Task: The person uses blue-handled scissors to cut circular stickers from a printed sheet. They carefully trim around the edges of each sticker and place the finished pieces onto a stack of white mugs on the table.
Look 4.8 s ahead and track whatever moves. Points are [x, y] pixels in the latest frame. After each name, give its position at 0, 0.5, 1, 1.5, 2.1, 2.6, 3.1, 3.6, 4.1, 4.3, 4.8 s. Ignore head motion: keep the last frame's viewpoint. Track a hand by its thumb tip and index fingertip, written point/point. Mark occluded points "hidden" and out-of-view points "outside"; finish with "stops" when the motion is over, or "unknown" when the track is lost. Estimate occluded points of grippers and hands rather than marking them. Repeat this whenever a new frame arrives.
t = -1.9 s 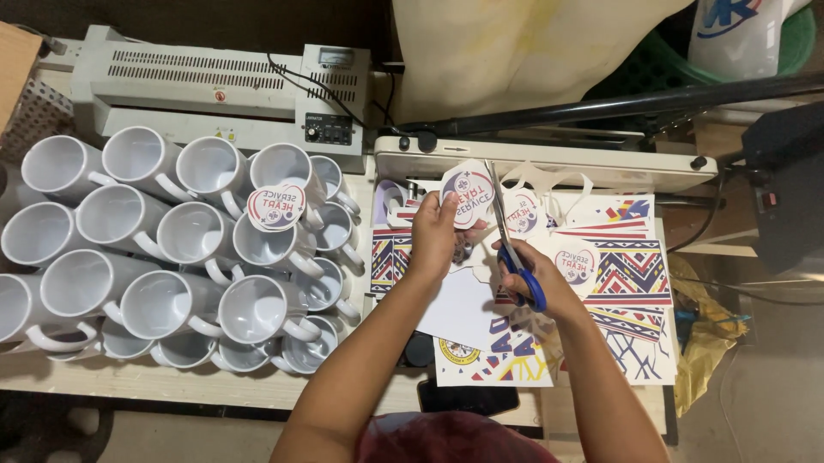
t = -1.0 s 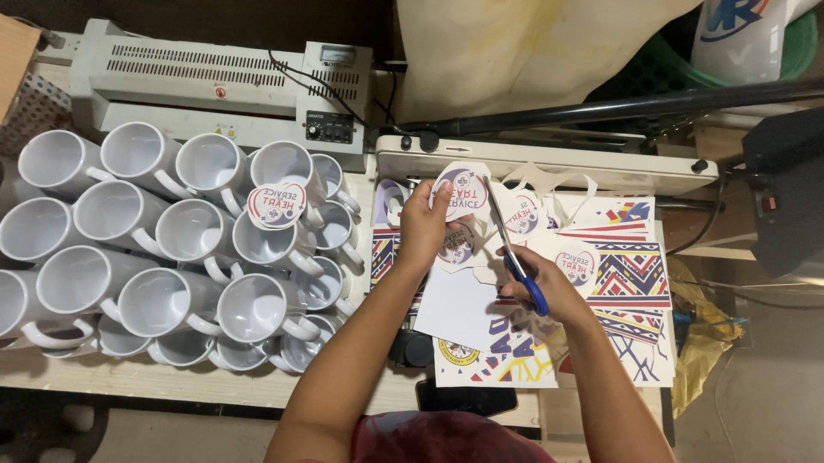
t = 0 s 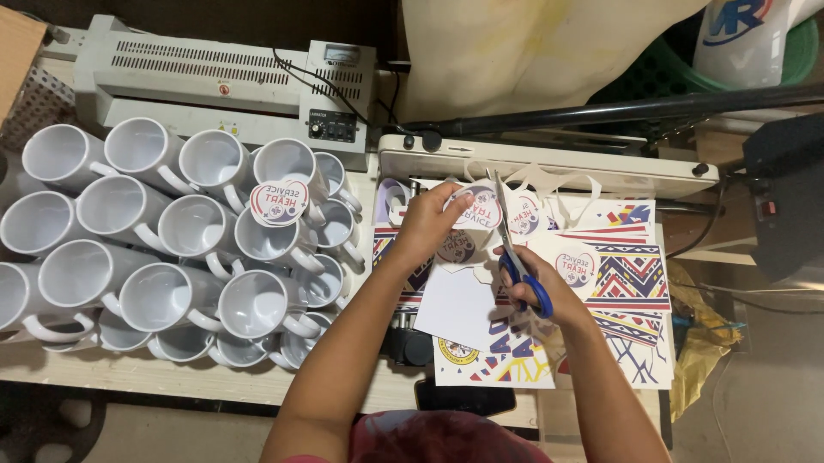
left hand: [470, 194]/[469, 197] [471, 199]/[465, 185] [464, 200]/[470, 200] [473, 203]/[479, 206] [463, 191]/[461, 206] [470, 195]/[465, 208] [463, 190]/[463, 204] [466, 196]/[464, 207] [469, 199]/[466, 207] [467, 199]/[464, 205] [453, 199]/[452, 194]

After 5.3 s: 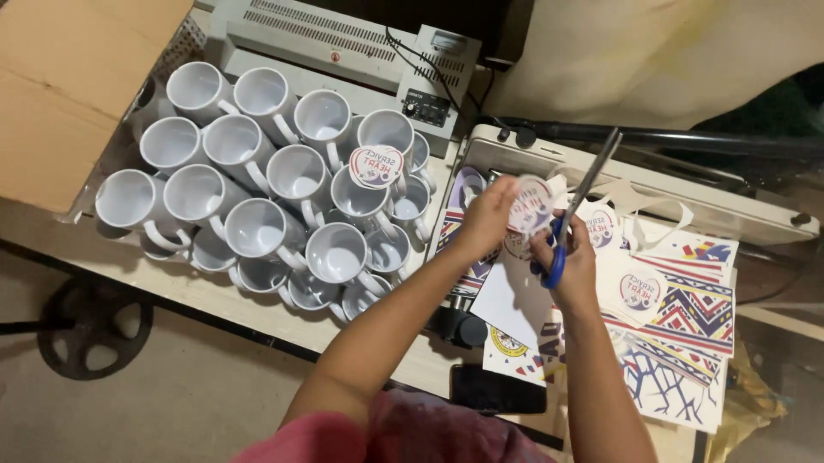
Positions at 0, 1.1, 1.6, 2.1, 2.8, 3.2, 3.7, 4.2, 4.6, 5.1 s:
blue-handled scissors: [565, 221] [476, 166] [543, 212] [589, 241] [538, 276] [564, 254] [558, 254] [568, 252] [567, 257] [583, 257]
round heart logo sticker: [529, 205] [364, 158] [364, 170] stops
heart logo sticker on white paper: hidden hidden hidden hidden [547, 160] [571, 190] [563, 188] [576, 201] [570, 195] [570, 202]
left hand: [519, 190]/[523, 189] [371, 182]/[372, 131] [466, 190]/[480, 176] [469, 204]/[470, 197] [520, 176]/[522, 173] [552, 204]/[547, 214] [552, 211]/[550, 210] [560, 212]/[556, 220] [552, 205]/[545, 215] [552, 206]/[554, 211]
right hand: [535, 235]/[554, 214] [449, 183]/[474, 162] [510, 216]/[541, 197] [556, 242]/[587, 226] [526, 308]/[522, 263] [558, 299]/[536, 248] [545, 286]/[531, 254] [564, 282]/[542, 247] [547, 279]/[548, 255] [571, 286]/[563, 253]

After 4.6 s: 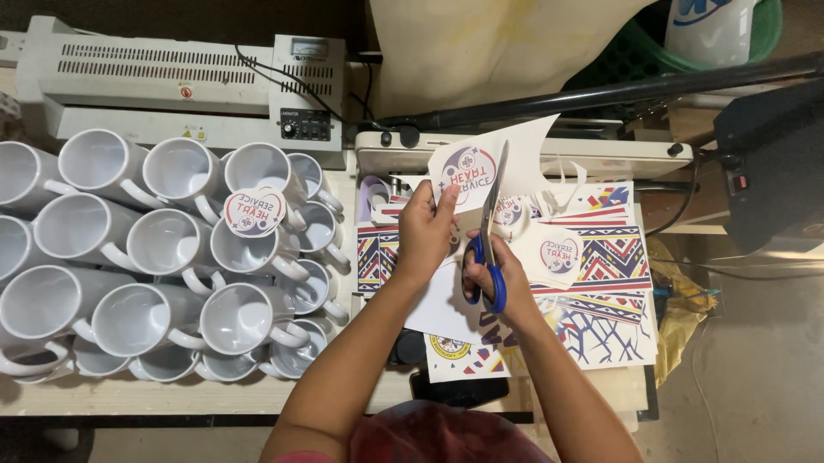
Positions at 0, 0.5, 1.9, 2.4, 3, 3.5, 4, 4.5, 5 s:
heart logo sticker on white paper: [470, 174] [471, 181] [460, 184] [456, 184] [449, 184] [448, 188] [451, 194] stops
left hand: [456, 190]/[453, 201] [456, 191]/[460, 194] [453, 196]/[452, 199] [450, 194]/[452, 195] [439, 187]/[443, 193] [442, 189]/[448, 194] [446, 194]/[444, 205] [442, 187]/[445, 195] [450, 189]/[450, 198]
right hand: [471, 266]/[469, 238] [494, 267]/[481, 231] [485, 278]/[475, 244] [491, 276]/[474, 239] [485, 283]/[479, 245] [493, 286]/[485, 246] [497, 285]/[483, 245] [487, 287]/[485, 246] [491, 282]/[485, 244]

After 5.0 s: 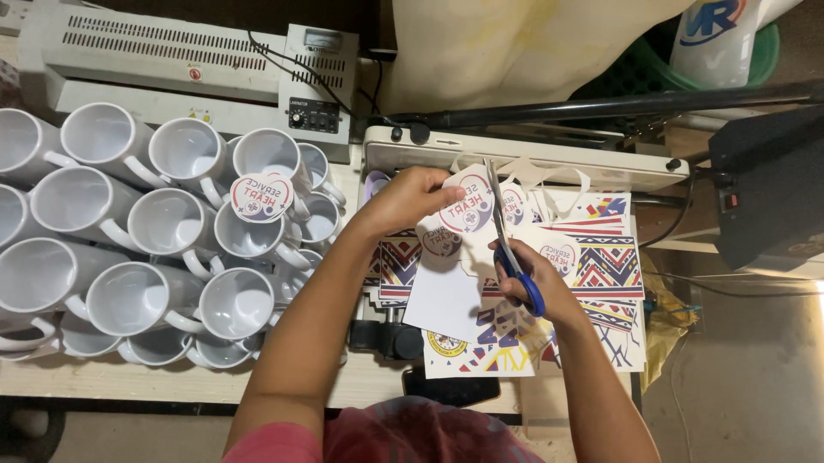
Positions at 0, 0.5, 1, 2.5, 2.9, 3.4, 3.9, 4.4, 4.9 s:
heart logo sticker on white paper: [466, 201] [460, 196] [469, 180] [472, 187] [471, 185] [475, 191] [480, 199] [481, 206] [482, 209]
left hand: [463, 192]/[460, 202] [461, 184]/[447, 198] [476, 190]/[482, 196] [469, 198]/[467, 207] [465, 187]/[464, 195] [470, 192]/[460, 205] [476, 201]/[468, 210] [477, 205]/[474, 207] [475, 209]/[476, 212]

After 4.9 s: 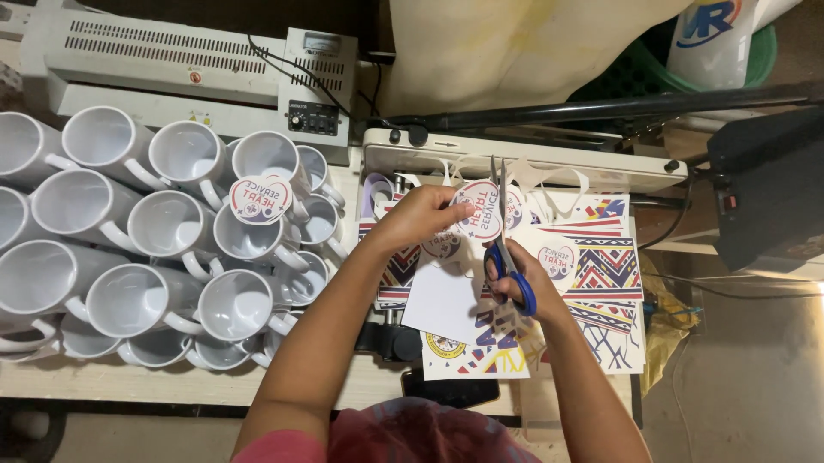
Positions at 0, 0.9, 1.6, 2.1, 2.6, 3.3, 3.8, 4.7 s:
blue-handled scissors: [500, 242] [384, 179] [297, 155] [349, 160] [500, 219] [501, 221] [522, 225] [465, 233]
heart logo sticker on white paper: [479, 210] [328, 208] [273, 199] stops
paper strip with two heart logos: [461, 238] [461, 238] [461, 238] [461, 238] [461, 238] [482, 230] [478, 225] [425, 135]
left hand: [472, 210]/[473, 213] [317, 206]/[302, 175] [275, 232]/[268, 169] [283, 242]/[274, 175] [429, 263]/[423, 231] [456, 243]/[441, 219] [452, 223]/[446, 213] [428, 184]/[428, 178]
right hand: [499, 284]/[486, 253] [357, 203]/[367, 165] [282, 193]/[297, 154] [327, 196]/[348, 159] [473, 236]/[496, 217] [475, 238]/[497, 219] [494, 240]/[514, 218] [469, 280]/[442, 232]

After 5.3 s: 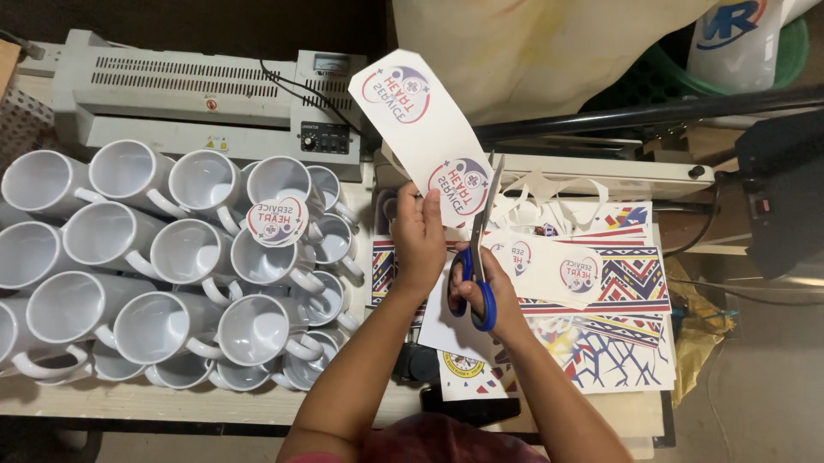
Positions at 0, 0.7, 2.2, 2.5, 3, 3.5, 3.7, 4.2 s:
blue-handled scissors: [475, 244] [486, 249] [491, 257] [491, 257] [493, 262] [496, 258] stops
paper strip with two heart logos: [427, 139] [451, 136] [488, 154] [493, 157] [498, 180] [500, 177] [500, 172] [489, 199]
left hand: [435, 195]/[433, 186] [443, 192]/[443, 177] [445, 189]/[445, 162] [446, 186]/[447, 163] [452, 195]/[460, 170] [436, 188]/[447, 176] [458, 207]/[467, 210] [461, 210]/[470, 214]
right hand: [463, 286]/[456, 248] [472, 285]/[470, 247] [480, 297]/[474, 256] [477, 300]/[476, 258] [490, 307]/[480, 262] [478, 296]/[481, 257] [476, 293]/[477, 255] [485, 292]/[484, 252]

